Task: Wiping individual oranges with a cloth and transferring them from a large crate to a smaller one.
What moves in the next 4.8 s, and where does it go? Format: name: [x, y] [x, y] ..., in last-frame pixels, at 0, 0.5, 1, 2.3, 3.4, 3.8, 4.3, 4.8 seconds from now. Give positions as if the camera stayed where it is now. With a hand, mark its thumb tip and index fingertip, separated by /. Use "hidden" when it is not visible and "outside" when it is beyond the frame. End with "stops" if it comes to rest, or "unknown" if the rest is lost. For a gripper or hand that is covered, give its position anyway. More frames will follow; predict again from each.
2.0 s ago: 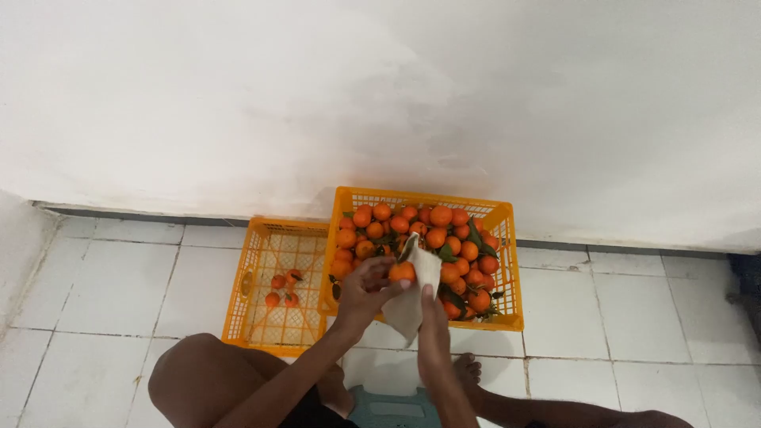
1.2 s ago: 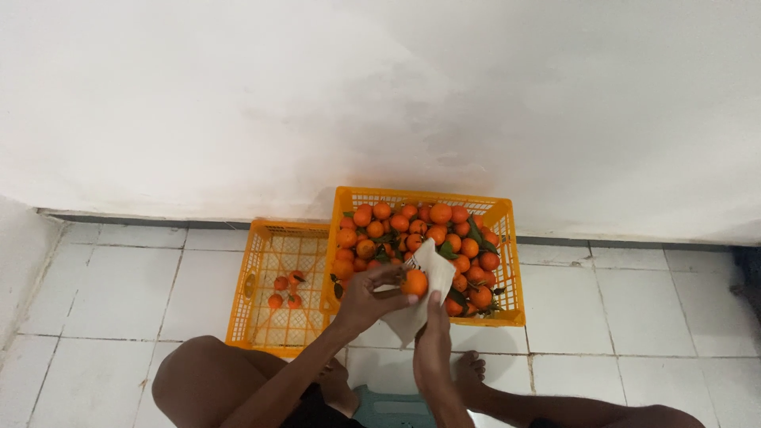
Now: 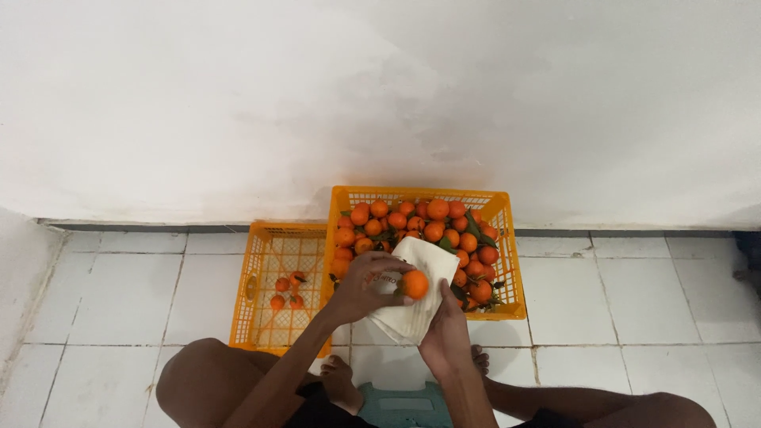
white printed cloth: [414, 294] [405, 299] [403, 297] [418, 291] [409, 286] stops
orange with leaves: [414, 284] [411, 283] [406, 273] [406, 270] [395, 272] [397, 275] [398, 270] [398, 262]
left hand: [409, 303]/[408, 270] [407, 302]/[408, 270] [410, 292]/[404, 260] [398, 281]/[395, 258] [401, 284]/[397, 259] [402, 289]/[401, 262] [397, 285]/[391, 257] [395, 278]/[391, 258]
right hand: [445, 284]/[418, 275] [441, 288]/[411, 276] [429, 286]/[409, 278] [420, 285]/[417, 264] [427, 318]/[406, 265] [427, 311]/[407, 258] [418, 307]/[411, 253] [408, 287]/[413, 253]

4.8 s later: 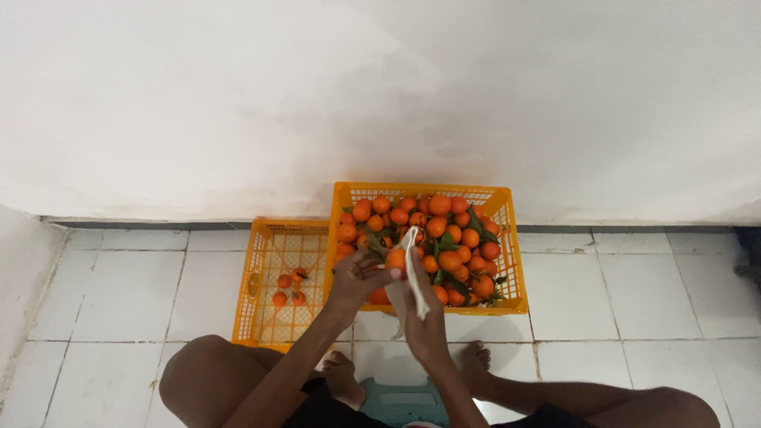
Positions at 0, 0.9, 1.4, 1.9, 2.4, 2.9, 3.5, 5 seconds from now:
white printed cloth: [410, 279] [402, 306] [409, 281] [409, 285] [405, 296] [400, 301] [403, 296] [406, 272]
orange with leaves: [397, 260] [403, 267] [398, 263] [402, 265] [409, 268] [399, 278] stops
right hand: [407, 285]/[412, 251] [426, 290]/[416, 281] [401, 298]/[411, 261] [412, 274]/[410, 252] [423, 274]/[413, 273] [405, 280]/[404, 258] [412, 276]/[407, 256] [407, 294]/[404, 254]

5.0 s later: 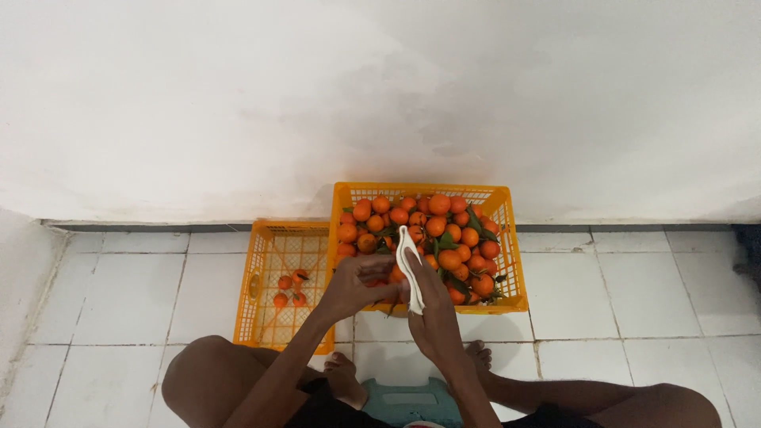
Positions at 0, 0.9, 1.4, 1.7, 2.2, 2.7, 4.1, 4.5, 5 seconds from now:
white printed cloth: [408, 271] [393, 273] [390, 273] [398, 263] [405, 266] [409, 262] [417, 263] [408, 280] [407, 281]
orange with leaves: [398, 273] hidden hidden [390, 266] [393, 265] [392, 259] [399, 264] [392, 251] [391, 249]
left hand: [400, 289]/[402, 262] [390, 286]/[369, 230] [391, 288]/[361, 217] [396, 284]/[365, 221] [391, 279]/[389, 246] [376, 256]/[380, 255] [377, 261]/[391, 258] [373, 254]/[387, 246] [378, 257]/[376, 248]
right hand: [409, 293]/[405, 254] [407, 309]/[391, 258] [417, 311]/[384, 261] [404, 282]/[394, 242] [410, 278]/[402, 251] [414, 269]/[406, 247] [423, 271]/[413, 253] [419, 281]/[402, 289] [424, 275]/[414, 270]

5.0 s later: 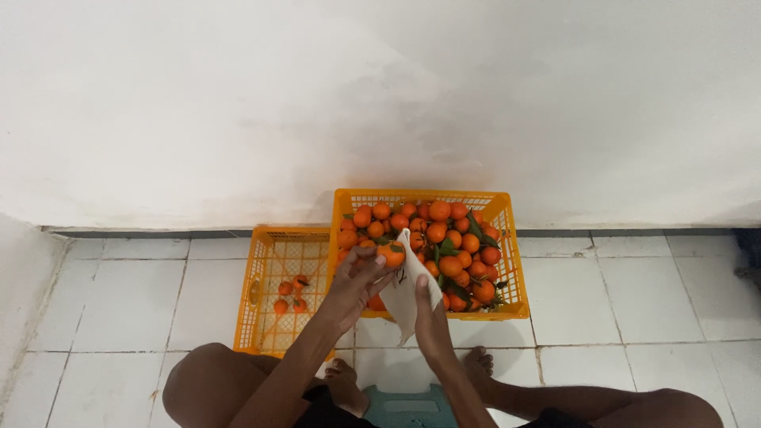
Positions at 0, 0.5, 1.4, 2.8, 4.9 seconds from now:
orange with leaves: [391, 254] [393, 259] [411, 277] [402, 275] [377, 209]
left hand: [378, 262]/[376, 253] [391, 276]/[384, 244] [413, 296]/[395, 266] [412, 292]/[397, 267] [363, 255]/[354, 246]

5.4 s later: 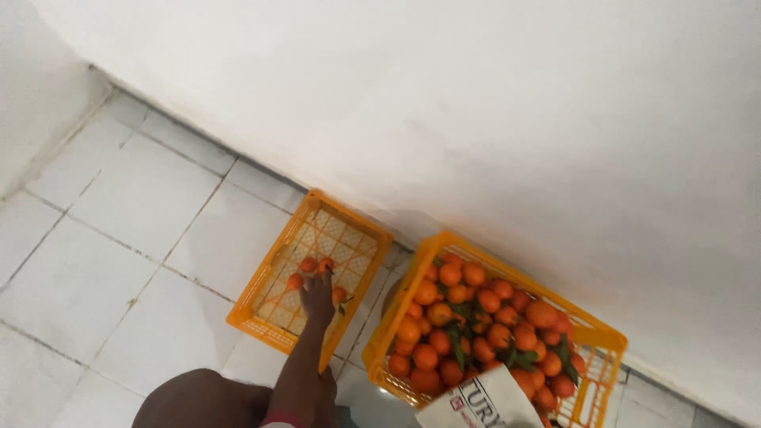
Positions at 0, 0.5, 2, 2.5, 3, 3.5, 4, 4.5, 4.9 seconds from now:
white printed cloth: hidden [516, 384] [499, 357] [477, 344] [415, 310] [414, 313] [409, 326] [393, 335] [402, 336]
large orange: [541, 314] [541, 314] [445, 252] [437, 277] [399, 332] [395, 337] [390, 331] [378, 324] [384, 329]
left hand: [325, 304]/[326, 272] [312, 245]/[310, 227] [435, 255]/[422, 247] [416, 286]/[412, 249] [402, 345]/[403, 304] [400, 349]/[396, 308] [399, 343]/[395, 303] [392, 334]/[386, 298] [389, 330]/[393, 310]

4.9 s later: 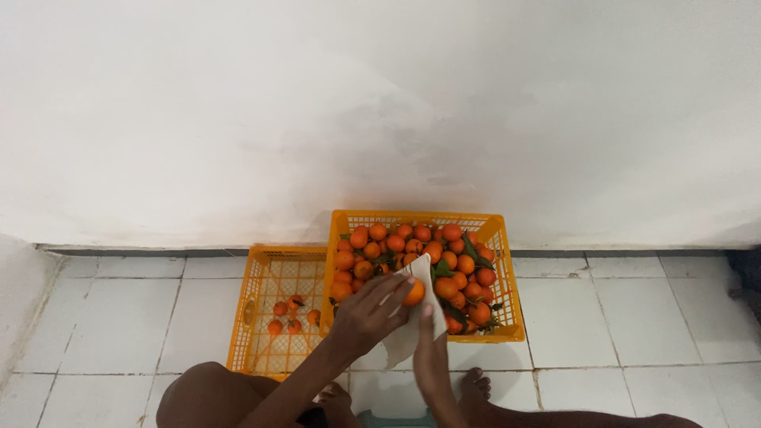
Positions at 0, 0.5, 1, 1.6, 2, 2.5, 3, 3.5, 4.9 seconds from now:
white printed cloth: [416, 311] [419, 306] [423, 306] [423, 295] [412, 293] [410, 296] [413, 298] [414, 300] [419, 300]
large orange: [411, 291] [409, 296] [412, 295] [407, 303] [397, 298] [400, 280] stops
left hand: [406, 304]/[411, 283] [408, 310]/[415, 286] [410, 311]/[411, 285] [416, 318]/[412, 287] [412, 309]/[401, 277] [406, 303]/[393, 266] [406, 301]/[391, 264] [406, 303]/[385, 270] [401, 304]/[401, 265]
right hand: [430, 309]/[424, 301] [425, 308]/[415, 293] [428, 310]/[419, 298] [419, 311]/[424, 279] [406, 311]/[411, 276] [405, 312]/[411, 278] [410, 312]/[418, 282] [415, 316]/[407, 304] [423, 313]/[419, 281]

